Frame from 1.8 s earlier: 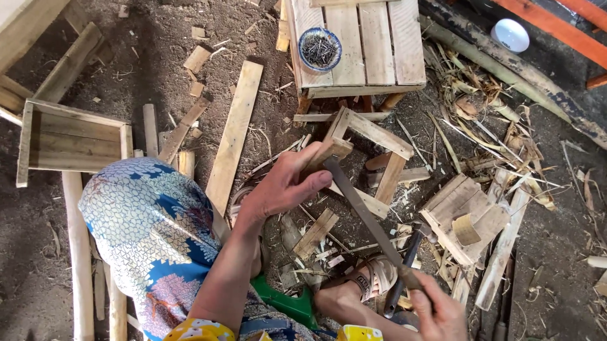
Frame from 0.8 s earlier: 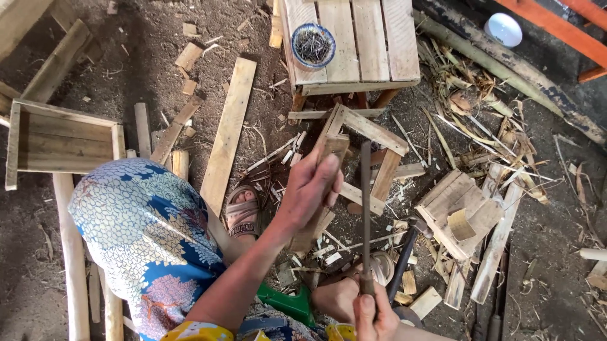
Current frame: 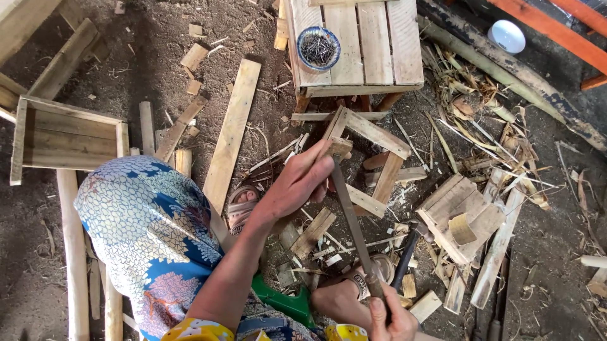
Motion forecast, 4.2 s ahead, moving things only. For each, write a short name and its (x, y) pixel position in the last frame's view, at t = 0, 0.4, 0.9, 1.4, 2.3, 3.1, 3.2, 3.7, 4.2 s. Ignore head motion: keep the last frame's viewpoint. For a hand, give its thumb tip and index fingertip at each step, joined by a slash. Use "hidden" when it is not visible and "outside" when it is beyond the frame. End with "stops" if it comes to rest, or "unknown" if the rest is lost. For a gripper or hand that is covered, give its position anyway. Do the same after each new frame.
short wooden slat: (313, 175) (312, 175) (313, 177) (320, 185) (315, 182) (312, 187) (305, 180) stops
long knife with wooden handle: (372, 279) (390, 281) (356, 272) (365, 227) (343, 243) (328, 204) (329, 214) (323, 238) (329, 234)
left hand: (331, 163)/(334, 139) (336, 175)/(345, 149) (333, 157)/(337, 170) (325, 143)/(328, 144) (304, 136)/(311, 133) (327, 182)/(332, 198) (315, 181)/(312, 187) (309, 184)/(313, 197) (309, 185)/(314, 191)
right hand: (372, 299)/(373, 282) (396, 303)/(390, 286) (357, 299)/(357, 281) (360, 227)/(356, 221) (341, 254)/(336, 239) (317, 210)/(322, 212) (326, 220)/(323, 221) (321, 246)/(327, 224) (326, 246)/(332, 223)

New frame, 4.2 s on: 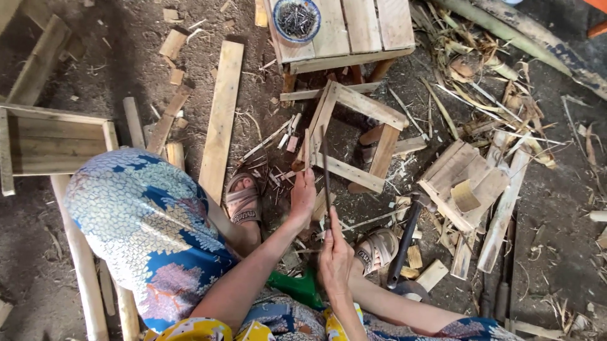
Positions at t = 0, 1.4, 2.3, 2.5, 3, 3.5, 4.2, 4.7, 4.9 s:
short wooden slat: (307, 169) (313, 163) (327, 170) (331, 171) (316, 163) (305, 161) stops
long knife with wooden handle: (331, 220) (398, 184) (488, 144) (481, 145) (463, 131) (427, 123) (403, 94) (393, 101) (386, 102)
left hand: (308, 171)/(315, 176) (309, 151)/(312, 143) (329, 171)/(325, 179) (334, 173)/(326, 181) (317, 166)/(315, 171) (305, 167)/(301, 160) (303, 166)/(300, 170) (300, 173)/(294, 173) (301, 171)/(297, 171)
right hand: (329, 231)/(334, 208) (384, 181)/(384, 167) (546, 136)/(519, 139) (533, 135)/(507, 136) (506, 112)/(479, 130) (462, 97)/(436, 123) (391, 77)/(396, 99) (378, 83)/(383, 107) (364, 84)/(369, 108)

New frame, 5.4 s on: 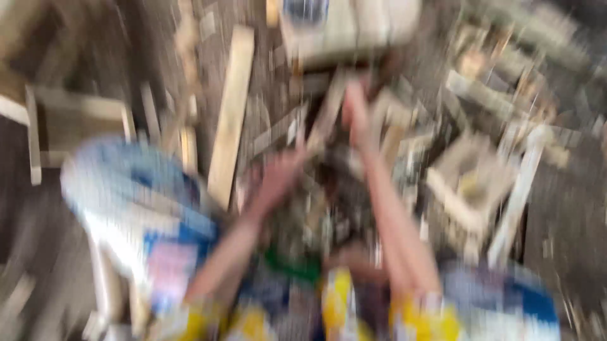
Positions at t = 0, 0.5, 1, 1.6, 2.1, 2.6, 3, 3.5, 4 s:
short wooden slat: (311, 150) (303, 151) (306, 147) (306, 143) (303, 137) (318, 143) stops
long knife with wooden handle: (393, 96) (407, 103) (401, 84) (399, 94) (449, 95) (519, 135) (518, 140) (515, 141) (505, 138)
left hand: (303, 170)/(300, 152) (302, 156)/(299, 149) (302, 158)/(299, 156) (301, 154)/(296, 156) (306, 148)/(304, 131) (318, 154)/(326, 153) (321, 158)/(326, 158) (317, 151)/(314, 148) (321, 152)/(318, 152)
right hand: (348, 88)/(342, 115) (410, 79)/(410, 102) (391, 63)/(394, 87) (380, 74)/(386, 91) (457, 69)/(455, 92) (578, 123)/(555, 149) (575, 125)/(552, 151) (572, 127)/(549, 152) (548, 120)/(532, 146)

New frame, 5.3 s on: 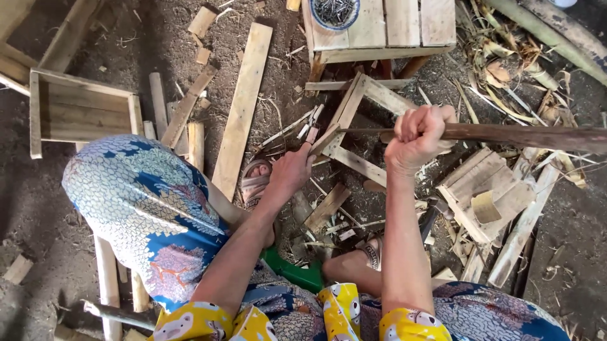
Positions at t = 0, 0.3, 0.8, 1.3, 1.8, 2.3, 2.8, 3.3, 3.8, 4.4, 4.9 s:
short wooden slat: (313, 151) (314, 150) (316, 147) (316, 151) (339, 147) (342, 153) (324, 146) (319, 150) (317, 150) (318, 148) (316, 144)
long knife with wooden handle: (427, 132) (422, 121) (425, 114) (420, 121) (419, 136) (411, 142) (474, 152) (448, 148) (435, 135) (429, 133) (432, 138)
left hand: (311, 158)/(310, 146) (313, 156)/(312, 144) (312, 155)/(313, 132) (311, 162)/(307, 166) (340, 156)/(329, 158) (344, 160)/(334, 163) (321, 151)/(317, 156) (317, 158)/(313, 157) (316, 156)/(314, 148) (315, 156)/(314, 147) (311, 155)/(315, 135)
right hand: (434, 107)/(431, 125) (417, 98)/(417, 118) (425, 87)/(410, 122) (408, 100)/(398, 127) (400, 120)/(401, 131) (381, 125)/(389, 127) (512, 131)/(487, 155) (467, 126)/(452, 150) (447, 113)/(439, 137) (436, 111)/(429, 133) (435, 115)/(435, 136)

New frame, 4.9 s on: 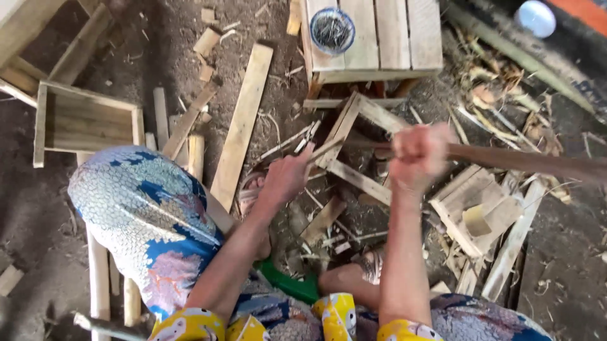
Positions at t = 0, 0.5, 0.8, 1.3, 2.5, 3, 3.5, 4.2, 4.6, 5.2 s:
short wooden slat: (315, 155) (311, 160) (314, 159) (344, 167) (352, 168) (356, 158) (352, 154) (349, 159) (343, 160) (340, 160)
long knife with wooden handle: (427, 151) (426, 145) (460, 155) (458, 164) (472, 200) (389, 271) (386, 293) (388, 284) (386, 280) (355, 262)
left hand: (310, 166)/(314, 147) (312, 167)/(310, 161) (315, 166)/(312, 161) (345, 177)/(343, 178) (354, 172)/(371, 159) (356, 166)/(362, 165) (346, 159)/(358, 162) (349, 167)/(340, 182) (346, 165)/(335, 176) (340, 164)/(341, 166)
right hand: (429, 130)/(430, 149) (427, 127)/(427, 145) (499, 134)/(473, 150) (467, 137)/(452, 143) (482, 174)/(446, 180) (392, 287)/(396, 253) (385, 299)/(379, 275) (387, 289)/(378, 268) (386, 285)/(371, 270) (361, 260)/(344, 250)

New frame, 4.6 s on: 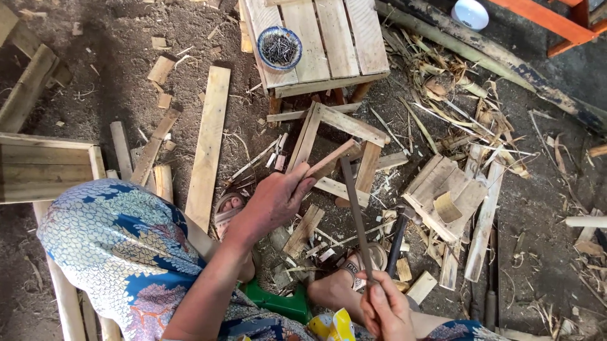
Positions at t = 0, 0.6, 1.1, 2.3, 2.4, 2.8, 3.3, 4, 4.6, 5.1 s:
short wooden slat: (311, 173) (310, 173) (305, 195) (281, 203) (281, 209) (267, 221) (262, 197) (296, 210) (288, 212) (294, 212)
long knife with wooden handle: (372, 282) (339, 269) (342, 268) (378, 286) (379, 290) (370, 276) (357, 303) (328, 300) (325, 300) (324, 306)
left hand: (314, 178)/(306, 189) (311, 177)/(312, 178) (310, 189)/(317, 177) (290, 202)/(280, 147) (285, 207)/(280, 148) (260, 204)/(265, 161) (248, 156)/(283, 158) (293, 190)/(309, 210) (299, 217)/(306, 211) (303, 218)/(311, 214)
right hand: (372, 287)/(356, 275) (344, 267)/(327, 260) (342, 269)/(330, 261) (390, 276)/(366, 290) (393, 278)/(366, 293) (372, 280)/(355, 290) (362, 278)/(348, 277) (325, 277)/(313, 293) (320, 275)/(314, 294) (323, 278)/(314, 299)

